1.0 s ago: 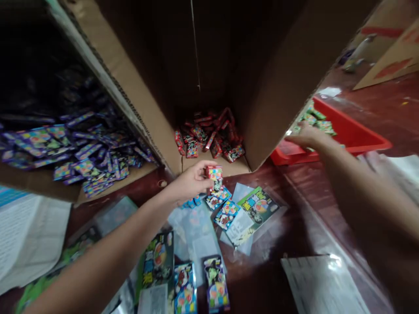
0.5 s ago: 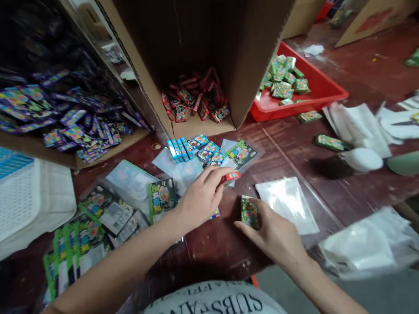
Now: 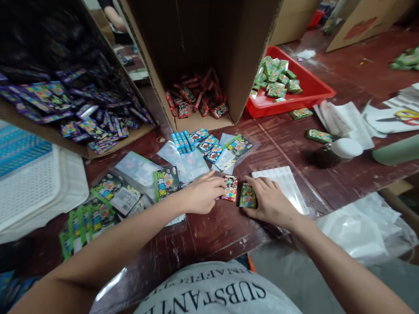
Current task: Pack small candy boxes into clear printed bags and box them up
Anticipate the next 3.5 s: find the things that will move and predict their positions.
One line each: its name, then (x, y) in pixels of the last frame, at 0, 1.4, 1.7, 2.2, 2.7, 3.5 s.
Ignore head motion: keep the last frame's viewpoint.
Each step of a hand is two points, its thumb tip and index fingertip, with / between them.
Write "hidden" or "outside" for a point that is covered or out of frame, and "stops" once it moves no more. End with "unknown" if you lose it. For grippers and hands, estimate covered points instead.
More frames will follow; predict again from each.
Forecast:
red candy box: (229, 188) (202, 192) stops
green candy box: (247, 196) (228, 186) stops
purple candy box: hidden (212, 190) (207, 194) (208, 196) (204, 215) (205, 212)
blue candy box: (188, 197) (188, 197) (188, 197) (189, 199) (191, 219) hidden
clear bag with green and black printed card: (168, 189) (161, 232) (159, 236) (150, 236) (165, 231) (176, 220)
left hand: (215, 196)/(225, 196) (160, 252)/(175, 216) (160, 257)/(169, 220) (160, 249)/(154, 217) (179, 242)/(172, 210) (189, 235)/(183, 203)
right hand: (244, 206)/(241, 178) (209, 201)/(195, 178) (210, 206)/(202, 189) (195, 215)/(182, 188) (197, 238)/(181, 204) (204, 231)/(196, 201)

